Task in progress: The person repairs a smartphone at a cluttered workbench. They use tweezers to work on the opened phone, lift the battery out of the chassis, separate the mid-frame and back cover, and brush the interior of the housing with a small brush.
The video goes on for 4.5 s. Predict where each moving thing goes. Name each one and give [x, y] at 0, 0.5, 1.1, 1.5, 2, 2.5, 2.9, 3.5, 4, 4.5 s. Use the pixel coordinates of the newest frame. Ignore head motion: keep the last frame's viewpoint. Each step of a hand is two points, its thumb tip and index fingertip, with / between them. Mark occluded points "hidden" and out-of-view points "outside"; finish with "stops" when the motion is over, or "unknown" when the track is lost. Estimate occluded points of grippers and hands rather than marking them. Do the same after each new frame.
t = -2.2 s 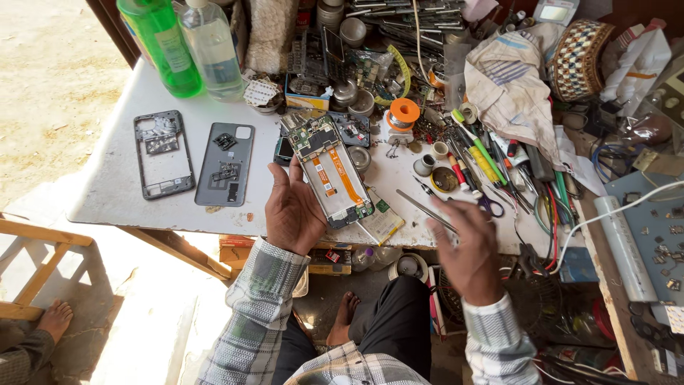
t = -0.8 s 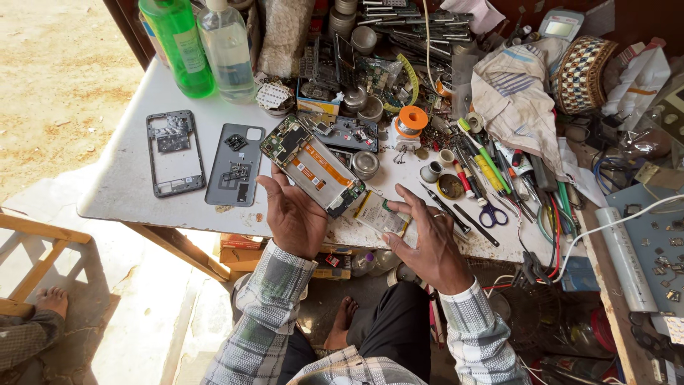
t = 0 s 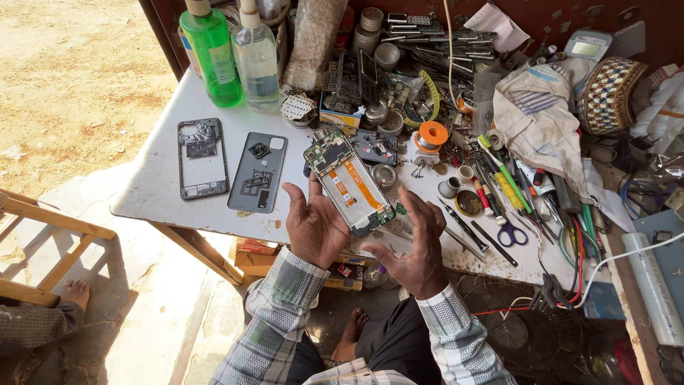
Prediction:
phone chassis with circuit board: [348, 182] [353, 178] [354, 178] [354, 181] [354, 195] [356, 206] [354, 205] [354, 205] [358, 205] [342, 184]
left hand: [281, 179]/[327, 149] [286, 179]/[332, 151] [288, 179]/[335, 153] [298, 175]/[349, 156] [325, 184]/[356, 164] [334, 181]/[372, 182] [336, 182]/[372, 179] [337, 183]/[375, 179] [338, 185]/[377, 179] [319, 182]/[348, 157]
right hand: [365, 248]/[408, 195] [367, 238]/[401, 193] [360, 240]/[406, 187] [362, 244]/[410, 189] [357, 259]/[398, 202] [367, 210]/[373, 189] [354, 193]/[358, 181] [358, 192]/[358, 181] [362, 196]/[369, 183] [345, 236]/[370, 186]

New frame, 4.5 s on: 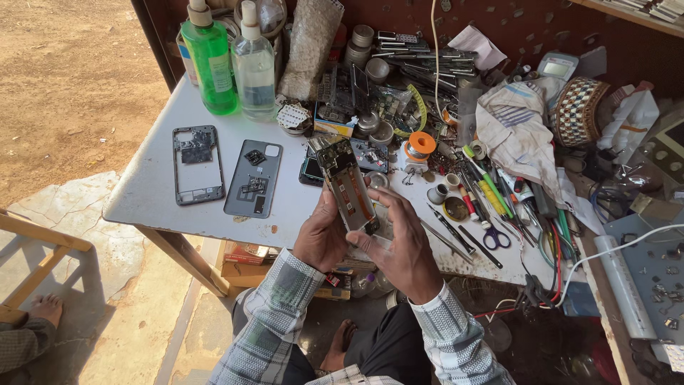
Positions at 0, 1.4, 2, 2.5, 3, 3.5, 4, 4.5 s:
phone chassis with circuit board: [347, 187] [354, 185] [377, 182] [396, 178] [420, 183] [435, 189] [462, 191] [462, 194]
phone display panel with copper-colored back: hidden [333, 195] [343, 197] [346, 202] [349, 213] [353, 220] [343, 220] [328, 226]
left hand: [325, 184]/[352, 162] [324, 188]/[339, 159] [372, 223]/[340, 161] [372, 223]/[333, 167] [366, 233]/[328, 181] [366, 237]/[323, 189] [356, 238]/[311, 196] [342, 242]/[296, 205]
right hand: [350, 236]/[374, 189] [360, 231]/[385, 198] [398, 218]/[403, 193] [419, 213]/[409, 192] [433, 221]/[421, 192] [445, 224]/[427, 196] [462, 228]/[452, 191] [470, 235]/[446, 197]

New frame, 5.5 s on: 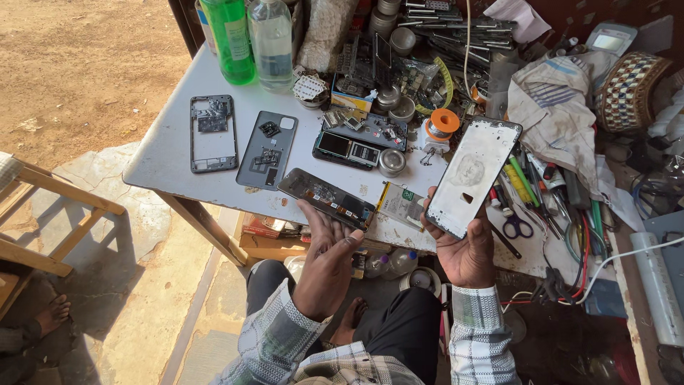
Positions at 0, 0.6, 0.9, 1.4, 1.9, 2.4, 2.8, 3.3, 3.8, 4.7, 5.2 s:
phone chassis with circuit board: [472, 176] [468, 175] [469, 175] [455, 187] [418, 187] [396, 188] [359, 189] [334, 181] [347, 192] [350, 210] [353, 212]
phone display panel with copper-colored back: [327, 199] [318, 198] [320, 189] [279, 181] stops
green and white toothbrush: [520, 173] [520, 173] [520, 173] [520, 173] [520, 173] [520, 173] [520, 173] [520, 173] [500, 147] [408, 167] [407, 172]
left hand: [357, 238]/[301, 199] [348, 248]/[308, 207] [355, 232]/[314, 194] [381, 206]/[377, 173] [396, 182]/[402, 163] [373, 168]/[383, 147] [330, 165]/[367, 150] [309, 153]/[346, 142] [326, 151]/[366, 141] [324, 177]/[372, 154] [327, 187]/[373, 159]
right hand: [476, 223]/[461, 180] [473, 221]/[458, 178] [473, 222]/[459, 180] [491, 221]/[437, 191] [467, 226]/[424, 210] [424, 232]/[417, 221] [415, 242]/[417, 216] [519, 157]/[522, 144] [487, 133]/[505, 140] [407, 172]/[411, 162] [407, 177]/[410, 164]

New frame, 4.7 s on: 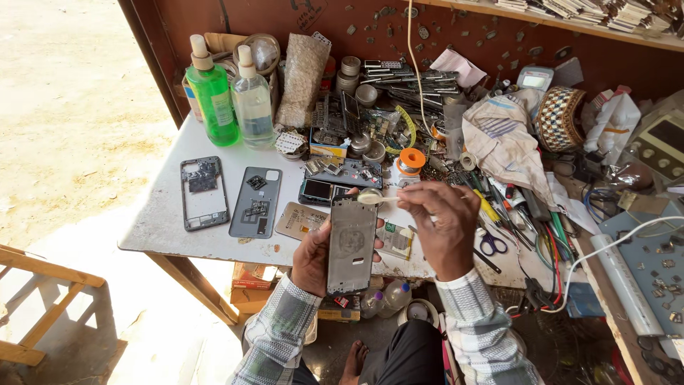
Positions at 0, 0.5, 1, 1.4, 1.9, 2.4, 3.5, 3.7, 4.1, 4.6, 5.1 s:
phone chassis with circuit board: [351, 246] [354, 248] [341, 243] [346, 243] [343, 244] [339, 230] [320, 211] [315, 212] [322, 211] [318, 216] [327, 217]
green and white toothbrush: [401, 199] [401, 203] [414, 190] [407, 190] [399, 203] [389, 228] [366, 289] [407, 259] [381, 279] [373, 288] [405, 256]
left hand: [324, 218]/[363, 192] [328, 227]/[365, 197] [313, 219]/[347, 192] [317, 219]/[350, 197] [313, 218]/[345, 191] [310, 205]/[345, 188] [287, 206]/[300, 168] [279, 198]/[305, 169] [288, 205]/[294, 169] [288, 210]/[287, 177] [295, 195]/[325, 170]
right hand: [397, 205]/[400, 195] [398, 209]/[399, 197] [414, 197]/[416, 188] [412, 200]/[412, 195] [405, 209]/[408, 200] [396, 235]/[398, 228] [372, 286]/[369, 284] [406, 268]/[407, 258] [386, 273]/[383, 267] [372, 277]/[375, 275] [402, 259]/[405, 248]

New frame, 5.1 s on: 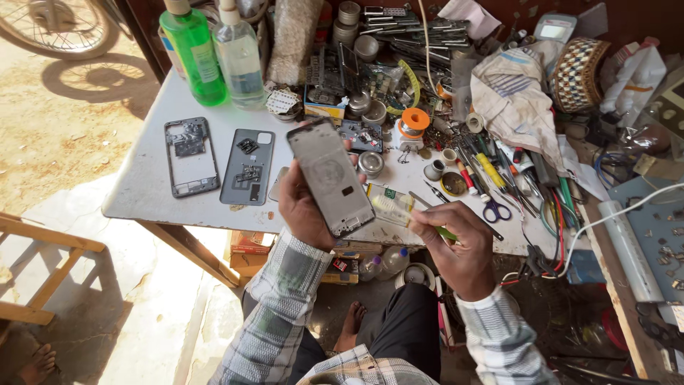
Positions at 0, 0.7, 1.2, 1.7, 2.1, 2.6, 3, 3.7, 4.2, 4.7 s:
phone chassis with circuit board: [330, 178] [373, 217] [373, 218] [373, 216] [368, 214] [344, 192] [337, 192] [349, 206] [357, 204] [358, 195]
green and white toothbrush: [421, 221] [379, 212] [418, 166] [395, 182] [416, 178] [375, 245] [502, 181] [532, 172] [522, 175] [522, 175]
left hand: [293, 153]/[327, 123] [358, 170]/[390, 168] [353, 177]/[396, 176] [348, 181]/[388, 179] [338, 179]/[383, 173] [312, 163]/[354, 149] [305, 161]/[347, 144] [323, 170]/[363, 157] [328, 178]/[359, 155] [336, 189]/[326, 149]
right hand: [413, 225]/[417, 213] [394, 201]/[383, 204] [432, 164]/[433, 153] [406, 179]/[405, 172] [415, 184]/[420, 173] [386, 242]/[382, 236] [497, 181]/[500, 176] [535, 164]/[542, 143] [436, 203]/[454, 198] [379, 244]/[386, 202]

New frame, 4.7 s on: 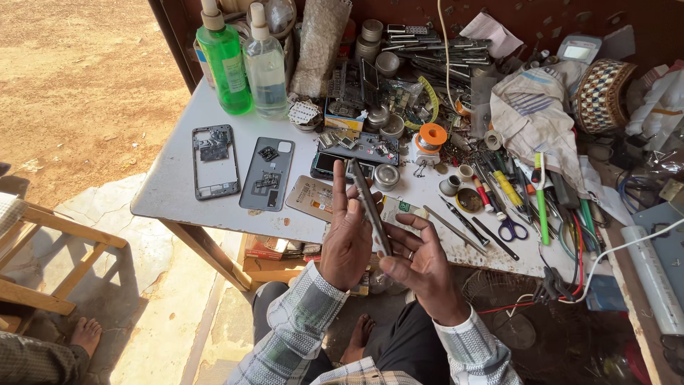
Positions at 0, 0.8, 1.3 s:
phone chassis with circuit board: [370, 209] [423, 198] [394, 212]
left hand: [347, 201]/[340, 162] [290, 216]/[288, 208] [330, 294]/[324, 296]
right hand: [389, 259]/[398, 217] [445, 251]/[465, 196] [416, 252]/[434, 197]

